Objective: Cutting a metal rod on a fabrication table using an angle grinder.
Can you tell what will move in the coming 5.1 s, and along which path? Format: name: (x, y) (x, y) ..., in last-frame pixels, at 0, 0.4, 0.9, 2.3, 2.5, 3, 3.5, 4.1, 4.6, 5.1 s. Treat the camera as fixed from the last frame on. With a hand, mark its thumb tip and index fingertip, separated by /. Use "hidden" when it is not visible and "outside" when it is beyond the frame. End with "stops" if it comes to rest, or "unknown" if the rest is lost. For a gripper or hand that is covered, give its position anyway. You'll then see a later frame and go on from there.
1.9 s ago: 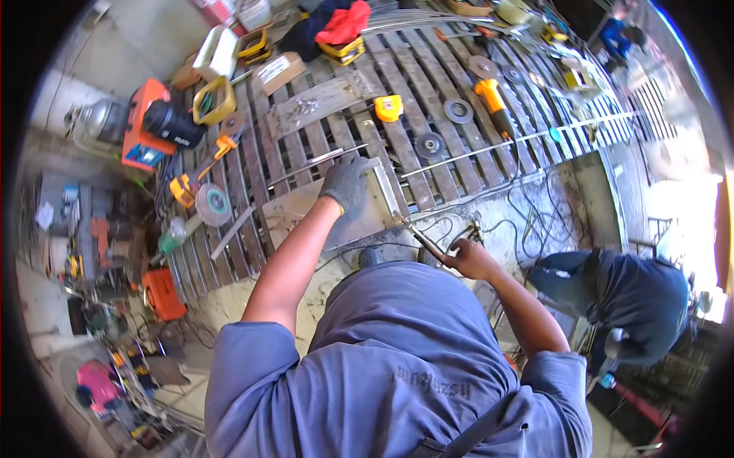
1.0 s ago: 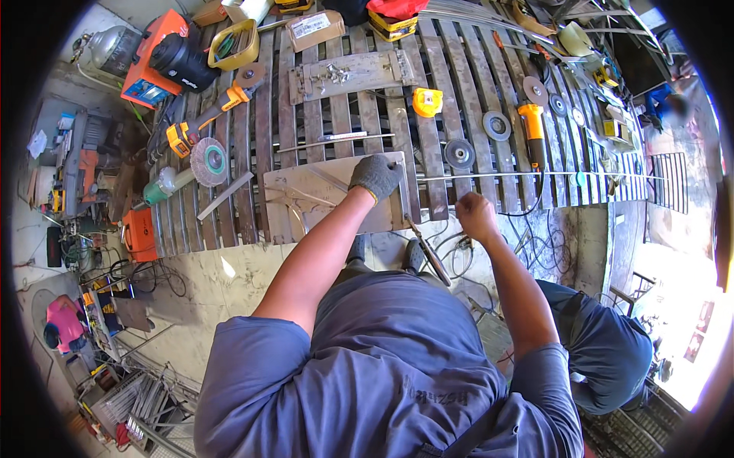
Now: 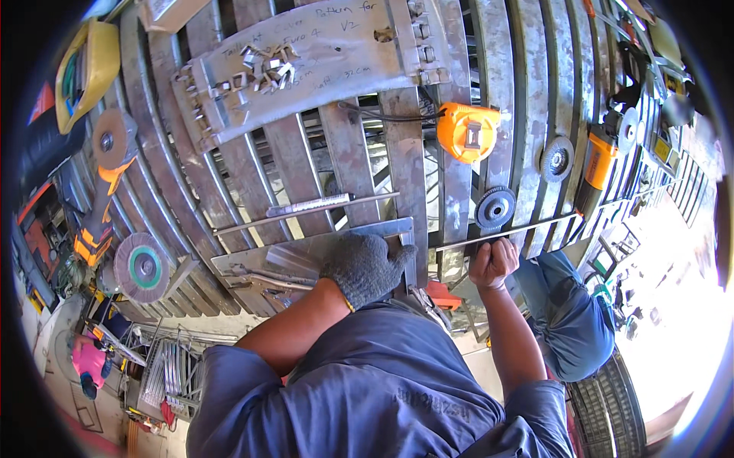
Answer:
silver locking pliers: (270, 283) (270, 283) (270, 283) (270, 283) (270, 283) (270, 283) (290, 290) (369, 336) (361, 343) (326, 353)
short metal angle bar: (294, 259) (294, 259) (294, 259) (294, 259) (294, 259) (294, 259) (308, 277) (248, 312) (237, 324) (237, 324)
left hand: (411, 251)/(377, 262) (413, 258)/(386, 270) (410, 242)/(392, 255) (296, 357)/(291, 352) (273, 352)/(269, 347) (213, 301)/(210, 293) (293, 246)/(307, 237) (234, 266)/(243, 263) (228, 271)/(239, 265) (241, 233)/(244, 232)
right hand: (487, 242)/(488, 254) (487, 246)/(488, 250) (486, 241)/(487, 253) (476, 230)/(479, 232) (414, 269)/(428, 266) (324, 285)/(338, 271) (301, 284)/(319, 263) (370, 337)/(371, 331) (362, 341)/(363, 335) (331, 355)/(332, 339)

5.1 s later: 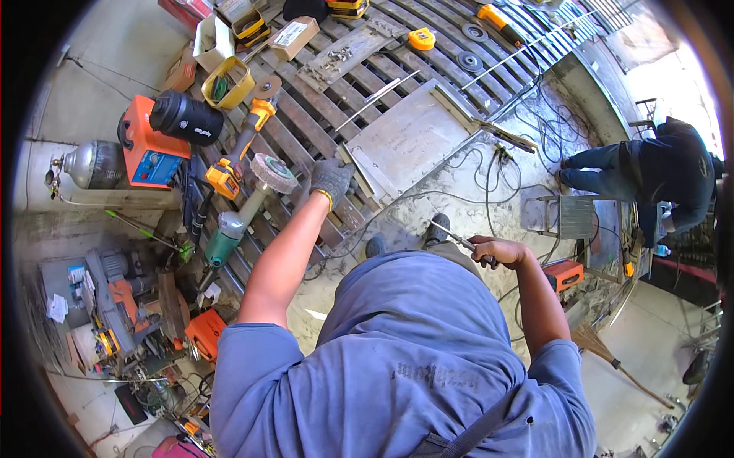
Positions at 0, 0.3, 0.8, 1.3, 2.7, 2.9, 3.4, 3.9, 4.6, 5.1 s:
silver locking pliers: (463, 242) (449, 243) (456, 233) (448, 226) (408, 217) (403, 215) (400, 213) (399, 214) (409, 229) (409, 229)
short metal angle bar: (359, 179) (363, 180) (354, 174) (360, 176) (373, 171) (373, 172) (373, 174) (373, 173) (369, 182) (367, 180)
left hand: (352, 166)/(353, 171) (355, 173)/(357, 175) (345, 178)/(348, 169) (353, 178)/(351, 183) (362, 180)/(353, 168) (363, 181)/(353, 168) (364, 181)/(354, 168) (365, 181)/(354, 168) (341, 161)/(339, 156) (354, 176)/(344, 174)
right hand: (472, 255)/(468, 254) (457, 258)/(448, 249) (466, 250)/(457, 242) (461, 242)/(451, 238) (406, 230)/(407, 233) (402, 228)/(406, 234) (397, 226)/(409, 233) (398, 223)/(409, 229) (454, 223)/(458, 219) (459, 112)/(456, 103)

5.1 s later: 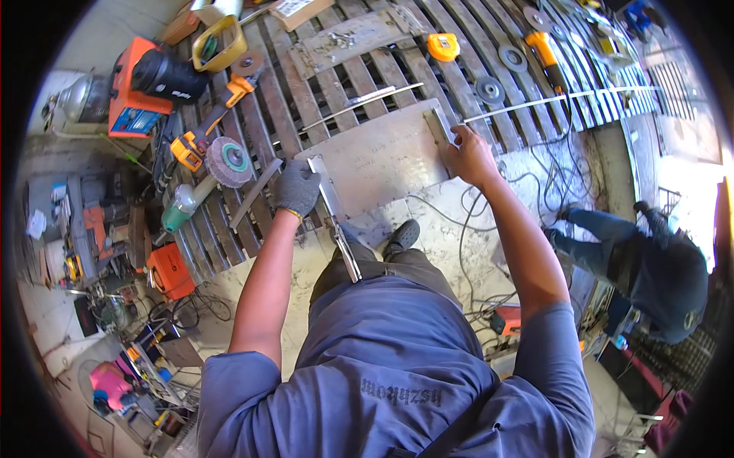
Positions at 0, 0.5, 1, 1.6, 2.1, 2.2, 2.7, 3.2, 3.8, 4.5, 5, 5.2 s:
orange and black corded angle grinder: (542, 50) (542, 50) (542, 50) (542, 50) (542, 50) (542, 50) (542, 50) (542, 50) (542, 50) (550, 59) (607, 107) (624, 131)
left hand: (317, 176)/(308, 170) (330, 174)/(321, 173) (331, 169)/(323, 165) (320, 197)/(310, 181) (313, 196)/(303, 181) (312, 197)/(302, 182) (355, 145)/(355, 136) (379, 111)/(378, 105) (455, 168)/(457, 157) (555, 157)/(524, 116) (605, 169)/(597, 137) (605, 191)/(607, 168)
right hand: (452, 145)/(454, 132) (454, 133)/(458, 130) (455, 136)/(462, 130) (653, 351)/(685, 345) (662, 368)/(683, 367) (661, 355)/(683, 348) (536, 254)/(543, 247) (536, 279)/(541, 279) (558, 132)/(567, 119) (544, 67)/(540, 63) (601, 103)/(593, 98) (623, 129)/(609, 112)

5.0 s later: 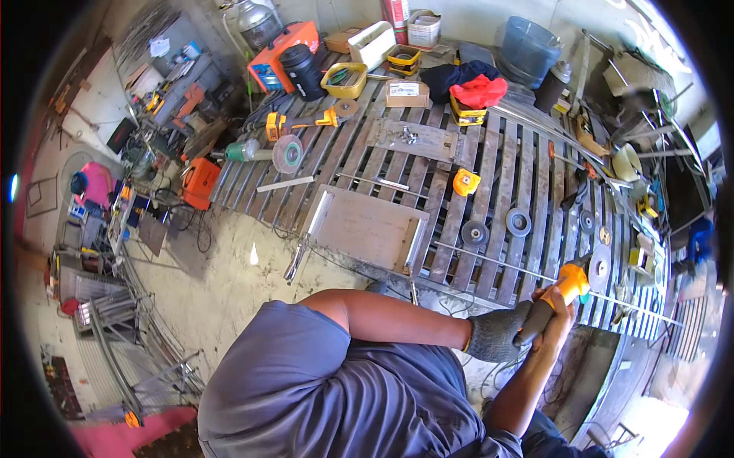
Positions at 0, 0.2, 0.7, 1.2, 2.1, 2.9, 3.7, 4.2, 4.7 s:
orange and black corded angle grinder: (562, 292) (562, 317) (519, 343) (463, 335) (443, 296) (465, 334) (540, 349) (545, 386) (542, 374)
small green container: (586, 299) (586, 299) (586, 299) (586, 299) (586, 299) (586, 299) (586, 299) (586, 299) (568, 292)
left hand: (523, 343)/(533, 313) (506, 358)/(521, 340) (438, 354)/(450, 339) (472, 256)/(478, 252) (467, 256)/(471, 252) (466, 244)/(469, 239) (481, 371)/(514, 352) (556, 323)/(572, 313) (557, 299)/(570, 285)
right hand: (558, 285)/(557, 281) (563, 316)/(564, 298) (506, 345)/(510, 341) (444, 346)/(467, 337) (428, 302)/(454, 298) (447, 341)/(472, 324) (530, 344)/(530, 337) (536, 388)/(535, 379) (527, 379)/(532, 374)

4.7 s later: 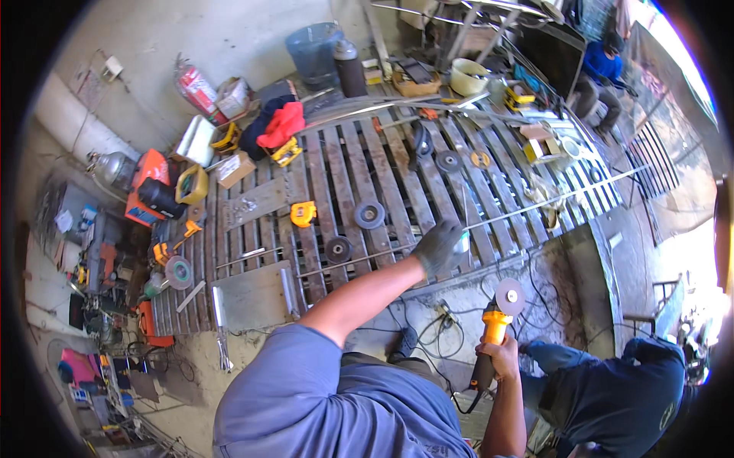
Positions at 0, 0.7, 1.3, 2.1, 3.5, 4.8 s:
orange and black corded angle grinder: (494, 330) (427, 260) (419, 257) (424, 251) (420, 262) (420, 262)
small green container: (461, 242) (268, 356) (262, 334) (288, 349) (203, 244) hidden
left hand: (460, 253)/(462, 232) (288, 359)/(270, 346) (272, 335)/(263, 324) (301, 351)/(297, 338) (211, 246)/(207, 240) (190, 143)/(186, 141)
right hand: (479, 345)/(484, 336) (425, 276)/(429, 254) (420, 273)/(429, 251) (427, 269)/(434, 238) (416, 288)/(423, 237) (452, 437)/(452, 431)

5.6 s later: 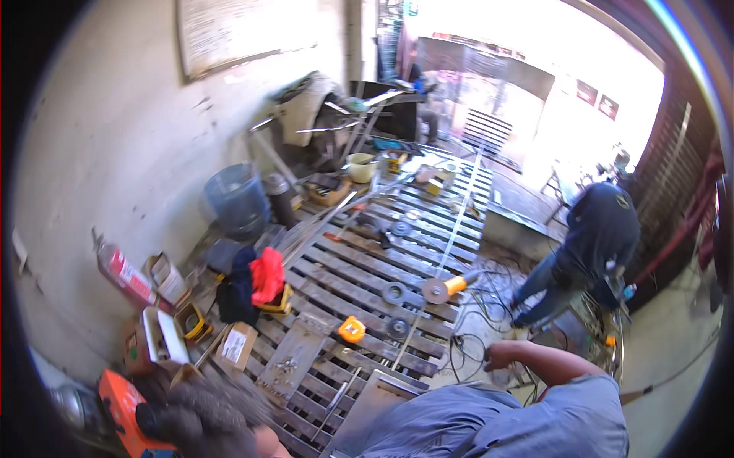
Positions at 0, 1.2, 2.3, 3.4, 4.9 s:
orange and black corded angle grinder: (454, 285) (454, 285) (454, 285) (453, 286) (481, 281)
short thin metal rod: (335, 403) (335, 403) (335, 403) (335, 399) (409, 337)
left hand: (194, 332)/(189, 315) (632, 384)/(638, 362) (359, 411)/(350, 410) (323, 417)/(306, 403) (415, 329)/(413, 327)
right hand: (485, 374)/(491, 364) (541, 350)/(542, 341) (523, 343)/(515, 334) (463, 296)/(454, 283) (489, 295)/(480, 287)

